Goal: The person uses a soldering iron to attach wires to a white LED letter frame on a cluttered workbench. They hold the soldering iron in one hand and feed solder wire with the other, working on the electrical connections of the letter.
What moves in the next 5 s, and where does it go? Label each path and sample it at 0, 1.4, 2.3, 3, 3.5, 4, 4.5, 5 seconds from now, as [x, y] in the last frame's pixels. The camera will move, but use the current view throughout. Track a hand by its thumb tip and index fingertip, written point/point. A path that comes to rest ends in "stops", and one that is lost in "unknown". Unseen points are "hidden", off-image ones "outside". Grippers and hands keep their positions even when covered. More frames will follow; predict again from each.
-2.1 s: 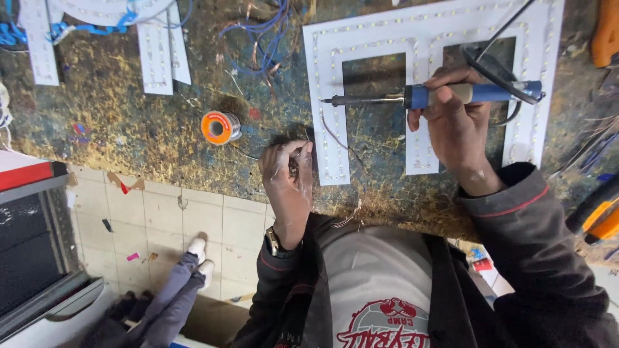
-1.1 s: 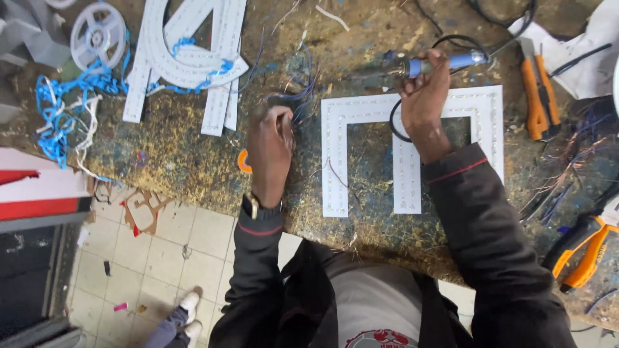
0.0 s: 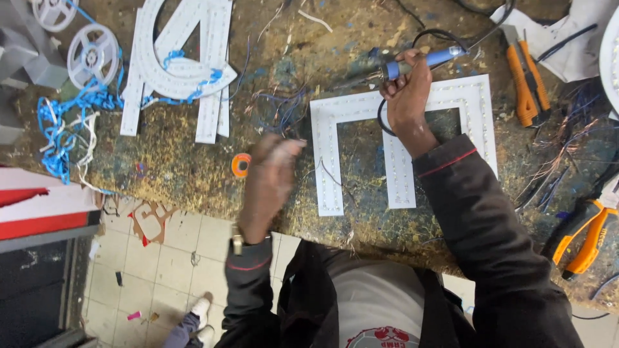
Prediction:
blue soldering iron: [397, 70] [343, 49] [364, 77] [358, 91] [363, 93] [373, 108] [380, 117] [379, 120]
short blue wire piece: hidden hidden [265, 193] [282, 172] [302, 180] [310, 174] [315, 180] [317, 177]
left hand: [284, 157]/[300, 142] [313, 177]/[304, 164] [303, 172]/[307, 159] [274, 177]/[278, 166] [311, 191]/[305, 176] [313, 187]/[314, 173] [318, 186]/[319, 179] [322, 181]/[319, 178]
right hand: [414, 57]/[403, 65] [375, 45]/[343, 37] [380, 65]/[362, 74] [365, 78]/[358, 86] [367, 81]/[367, 89] [374, 95]/[374, 96] [385, 107]/[382, 111] [381, 109]/[377, 113]

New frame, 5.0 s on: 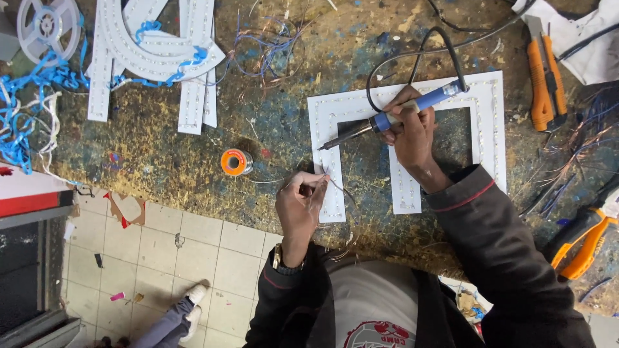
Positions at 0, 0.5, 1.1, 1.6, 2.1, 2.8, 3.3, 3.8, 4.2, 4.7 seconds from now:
left hand: [323, 182]/[320, 178] [323, 172]/[317, 169] [321, 171]/[318, 167] [324, 167]/[321, 166] [324, 167]/[320, 167] [322, 168]/[319, 167] [322, 169]/[319, 168] [323, 169]/[318, 167] [322, 171]/[318, 167] [319, 173]/[315, 168]

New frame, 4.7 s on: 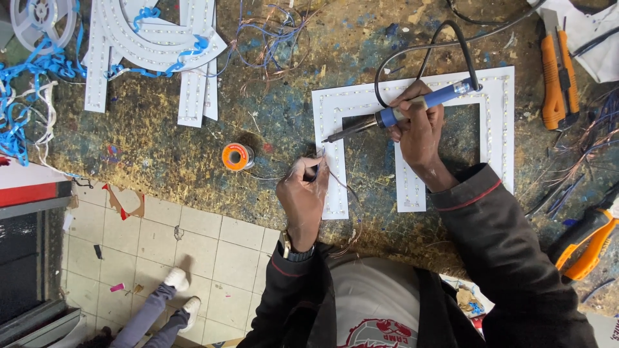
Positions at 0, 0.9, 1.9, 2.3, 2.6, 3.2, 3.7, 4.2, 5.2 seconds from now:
blue soldering iron: [394, 115] [394, 117] [394, 117] [391, 118] [391, 117] [391, 117] [393, 116] [392, 117] [387, 130]
short blue wire piece: [315, 168] [316, 194] [317, 168] [316, 167] [316, 167] [315, 167] [312, 171] [317, 187] [319, 169]
left hand: [322, 168]/[319, 162] [322, 196]/[317, 192] [323, 168]/[319, 157] [322, 164]/[316, 155] [325, 164]/[316, 157] [324, 164]/[317, 158] [320, 167]/[316, 161] [317, 191]/[317, 186] [324, 177]/[318, 170]
right hand: [400, 103]/[395, 107] [399, 104]/[393, 108] [400, 102]/[393, 107] [397, 104]/[391, 108] [398, 104]/[391, 108] [397, 103]/[391, 108] [401, 100]/[395, 107] [397, 104]/[392, 108] [390, 115]/[387, 121]

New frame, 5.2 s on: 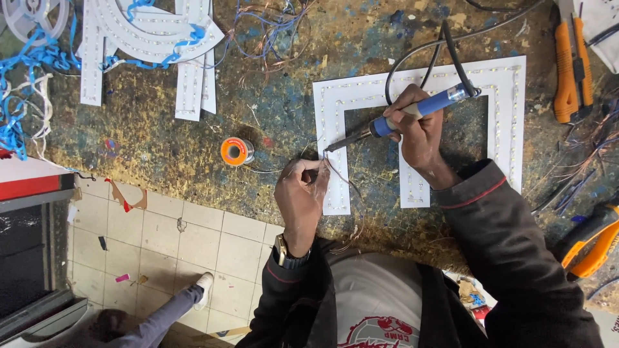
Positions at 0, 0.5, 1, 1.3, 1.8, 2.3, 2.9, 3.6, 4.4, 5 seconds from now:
blue soldering iron: [391, 124] [396, 120] [359, 84] [356, 86] [344, 79] [341, 83] stops
right hand: [394, 107]/[391, 114] [399, 103]/[396, 109] [354, 58]/[361, 75] [353, 59]/[356, 76] [337, 52]/[342, 66] [331, 57]/[340, 70] stops

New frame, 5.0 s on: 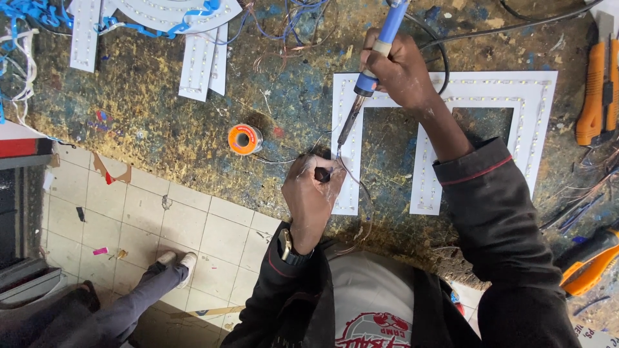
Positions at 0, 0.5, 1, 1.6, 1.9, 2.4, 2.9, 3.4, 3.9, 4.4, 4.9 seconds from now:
blue soldering iron: [368, 78] [368, 79] [370, 81] [370, 80] [371, 81] [374, 86] stops
right hand: [361, 51]/[371, 64] [361, 53]/[370, 65] [363, 53]/[369, 67] [365, 52]/[371, 63] [364, 54]/[372, 65] [368, 62]/[372, 71] stops

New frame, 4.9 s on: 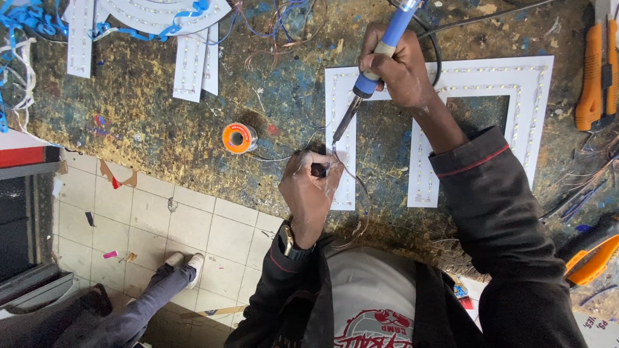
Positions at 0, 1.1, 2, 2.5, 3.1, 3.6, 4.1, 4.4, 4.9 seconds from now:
blue soldering iron: [368, 81] [348, 62] [345, 68] [345, 70] [344, 70] [343, 70] [343, 70] [342, 72] [345, 67]
short blue wire piece: [326, 168] [318, 182] [322, 178] [322, 178] [320, 176] [319, 170] stops
left hand: [339, 158]/[327, 163] [335, 172]/[325, 173] [335, 168]/[326, 170] [337, 167]/[327, 170] [335, 168]/[327, 170] [331, 164]/[325, 161] [334, 161]/[326, 161] stops
right hand: [361, 55]/[363, 65] [332, 25]/[334, 8] [328, 34]/[341, 35] [329, 33]/[340, 42] [330, 37]/[338, 34] [330, 37]/[337, 35] [323, 38]/[339, 41] [322, 38]/[332, 32] [332, 31]/[336, 26]

